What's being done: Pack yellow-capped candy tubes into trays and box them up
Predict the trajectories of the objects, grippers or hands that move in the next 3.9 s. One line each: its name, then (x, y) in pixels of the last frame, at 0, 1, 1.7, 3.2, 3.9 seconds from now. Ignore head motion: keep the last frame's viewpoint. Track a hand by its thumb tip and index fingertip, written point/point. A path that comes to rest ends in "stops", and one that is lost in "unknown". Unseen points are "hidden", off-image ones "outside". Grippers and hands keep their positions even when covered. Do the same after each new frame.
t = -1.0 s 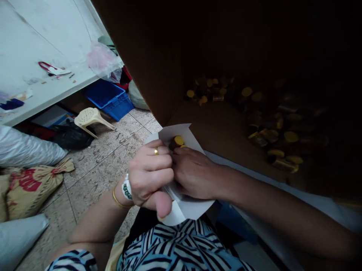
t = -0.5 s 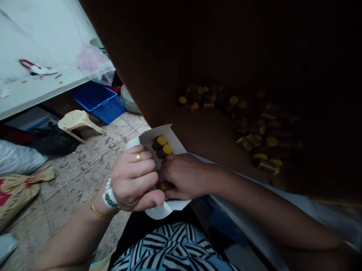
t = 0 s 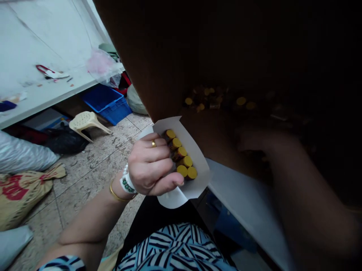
white cardboard tray box: (180, 162) (190, 163) (190, 162) (189, 172) (195, 154)
left hand: (184, 181)/(164, 177) (195, 183)/(175, 181) (194, 176)/(177, 178) (198, 187)/(172, 187) (194, 159)/(178, 164)

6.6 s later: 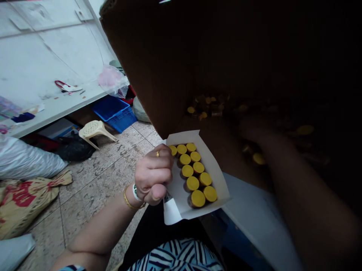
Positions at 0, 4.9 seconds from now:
right hand: (237, 127)/(238, 127) (151, 223)/(148, 224)

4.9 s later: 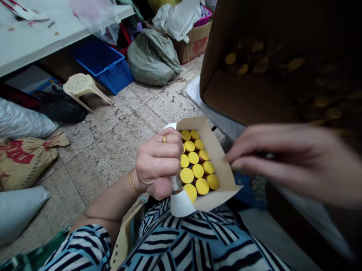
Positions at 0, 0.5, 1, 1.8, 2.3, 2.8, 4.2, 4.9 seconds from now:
white cardboard tray box: hidden hidden (227, 145) (275, 122) (290, 128) (290, 129) (274, 129) (272, 129)
yellow-capped candy tube: hidden hidden hidden (279, 74) (291, 75) (293, 74) (281, 77) (274, 79)
yellow-capped candy tube: hidden hidden hidden hidden (297, 104) (291, 100) (290, 91) (282, 92)
yellow-capped candy tube: hidden hidden hidden hidden hidden hidden (292, 97) (288, 106)
right hand: (229, 166)/(222, 167) (293, 120)/(292, 125) (292, 141)/(286, 127) (288, 94)/(288, 84) (294, 113)/(285, 104) (288, 102)/(274, 85) (291, 102)/(280, 89) (281, 116)/(282, 114)

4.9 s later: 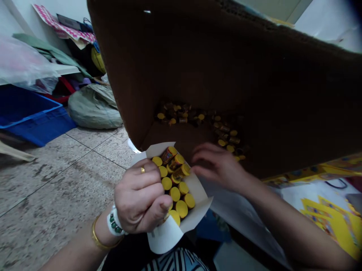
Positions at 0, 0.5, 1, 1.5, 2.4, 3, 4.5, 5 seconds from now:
white cardboard tray box: (174, 196) (171, 195) (175, 195) (171, 195) (170, 197) (162, 197) (166, 197) (170, 195)
yellow-capped candy tube: (169, 155) (166, 158) (169, 156) (166, 158) (165, 159) (163, 162) (169, 163) (169, 162)
yellow-capped candy tube: (175, 163) (172, 166) (175, 164) (172, 167) (171, 168) (168, 172) (174, 173) (174, 171)
yellow-capped candy tube: (181, 173) (179, 175) (181, 172) (178, 177) (177, 178) (172, 184) hidden (179, 181)
yellow-capped candy tube: hidden hidden (190, 181) (185, 186) (184, 188) (176, 196) hidden (187, 191)
yellow-capped candy tube: hidden hidden hidden hidden (195, 194) (178, 212) hidden (189, 206)
left hand: (170, 199)/(157, 208) (171, 197)/(157, 207) (178, 196)/(161, 208) (171, 193)/(158, 206) (174, 193)/(157, 208) (152, 242)/(143, 216) (174, 223)/(154, 217) (173, 211)/(156, 214)

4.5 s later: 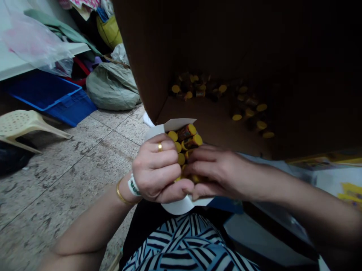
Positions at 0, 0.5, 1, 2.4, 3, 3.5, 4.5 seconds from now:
yellow-capped candy tube: (194, 175) (200, 169) (199, 172) (195, 169) (197, 168) (193, 167) (200, 168)
yellow-capped candy tube: hidden hidden (221, 139) (201, 183) stops
yellow-capped candy tube: hidden hidden hidden hidden (200, 149) (189, 153) (189, 159)
left hand: (195, 189)/(173, 184) (193, 178)/(175, 181) (199, 188)/(176, 184) (195, 178)/(175, 182) (198, 188)/(177, 182) (192, 185)/(173, 180) (193, 184)/(175, 180)

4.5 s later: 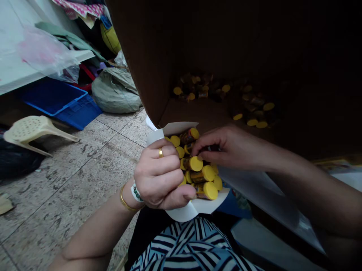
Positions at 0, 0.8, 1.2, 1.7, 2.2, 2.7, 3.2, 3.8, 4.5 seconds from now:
white cardboard tray box: (191, 172) (189, 171) (189, 171) (186, 175) (181, 179) (182, 173) (191, 174) (207, 172) (230, 165)
yellow-capped candy tube: (189, 135) (187, 135) (184, 137) (183, 137) (181, 137) (180, 137) (189, 134) hidden hidden
yellow-capped candy tube: (191, 148) (194, 146) (191, 148) (191, 147) (190, 147) (190, 147) (200, 144) hidden hidden
yellow-capped candy tube: hidden (204, 155) (202, 156) (200, 157) (198, 157) (197, 158) (207, 156) hidden hidden
yellow-capped candy tube: (213, 169) (212, 168) (210, 169) (208, 170) (205, 170) (203, 171) (215, 170) (232, 162) hidden
yellow-capped candy tube: (217, 183) (217, 183) (216, 185) (214, 187) (211, 187) (208, 187) (222, 187) (244, 178) hidden
yellow-capped candy tube: (203, 175) (202, 173) (201, 174) (200, 178) (194, 178) (189, 178) (200, 178) (219, 172) hidden
yellow-capped candy tube: (206, 190) (206, 191) (203, 192) (202, 195) (199, 196) (195, 195) (208, 196) (232, 189) hidden
yellow-capped candy tube: (192, 163) (191, 164) (189, 164) (187, 169) (185, 166) (183, 164) (193, 163) (208, 158) hidden
yellow-capped candy tube: hidden hidden hidden (189, 147) (183, 149) (176, 152) (185, 150) (198, 146) hidden
yellow-capped candy tube: hidden hidden hidden hidden hidden hidden hidden (206, 119) (184, 133)
left hand: (196, 193)/(177, 187) (191, 184)/(176, 186) (189, 181)/(175, 185) (189, 189)/(173, 188) (189, 192)/(173, 190) (179, 180)/(167, 187) (190, 181)/(176, 186) (208, 174)/(189, 189) (221, 159)/(205, 171)

